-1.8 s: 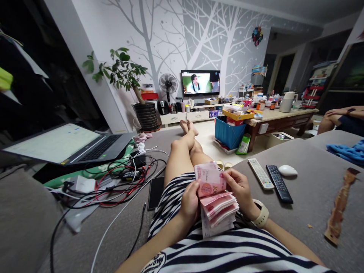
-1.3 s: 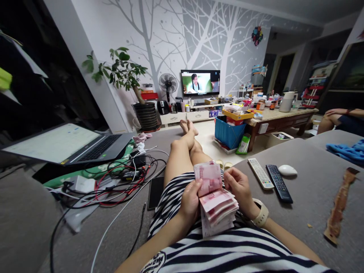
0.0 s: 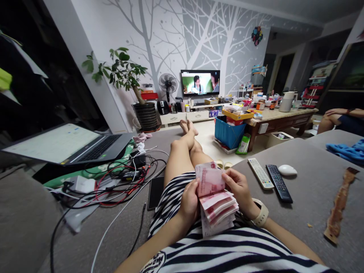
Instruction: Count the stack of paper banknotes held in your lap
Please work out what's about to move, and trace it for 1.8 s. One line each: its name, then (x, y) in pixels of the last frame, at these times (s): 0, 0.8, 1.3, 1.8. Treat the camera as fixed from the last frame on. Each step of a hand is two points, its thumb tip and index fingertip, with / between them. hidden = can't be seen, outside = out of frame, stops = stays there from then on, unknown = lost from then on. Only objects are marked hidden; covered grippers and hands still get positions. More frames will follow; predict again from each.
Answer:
right hand: (222, 174)/(226, 184) (223, 174)/(224, 185) (219, 175)/(222, 177) (218, 175)/(220, 180)

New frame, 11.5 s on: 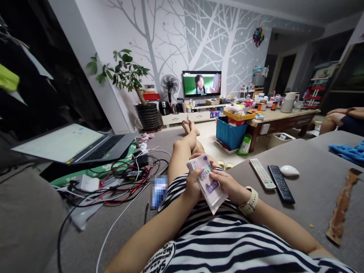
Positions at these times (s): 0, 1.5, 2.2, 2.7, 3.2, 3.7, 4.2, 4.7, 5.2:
stack of paper banknotes: (207, 183) (233, 172) (228, 176) (226, 175) (210, 168) (210, 170) (211, 171) (209, 167) (208, 169)
right hand: (209, 174)/(206, 176) (235, 169)/(231, 168) (231, 174)/(225, 174) (226, 171)/(223, 171) (219, 162)/(213, 160) (218, 172)/(220, 170) (218, 170)/(222, 168) (210, 177)/(212, 163) (217, 171)/(211, 168)

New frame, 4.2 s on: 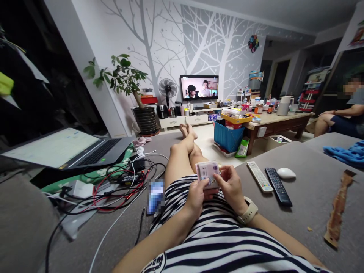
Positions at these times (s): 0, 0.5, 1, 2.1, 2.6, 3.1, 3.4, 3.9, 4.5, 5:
stack of paper banknotes: (208, 174) (206, 171) (205, 173) (204, 173) (205, 174) (203, 174) (204, 174) (203, 173) (208, 184) (207, 182)
left hand: (208, 179)/(212, 179) (205, 177)/(210, 177) (202, 174)/(208, 175) (204, 178)/(208, 176) (205, 177)/(208, 177) (204, 177)/(208, 177) (207, 179)/(209, 177) (200, 175)/(208, 175) (209, 179)/(211, 176) (204, 173)/(211, 174)
right hand: (215, 174)/(219, 171) (206, 181)/(209, 166) (214, 175)/(207, 172) (244, 208)/(235, 218) unknown

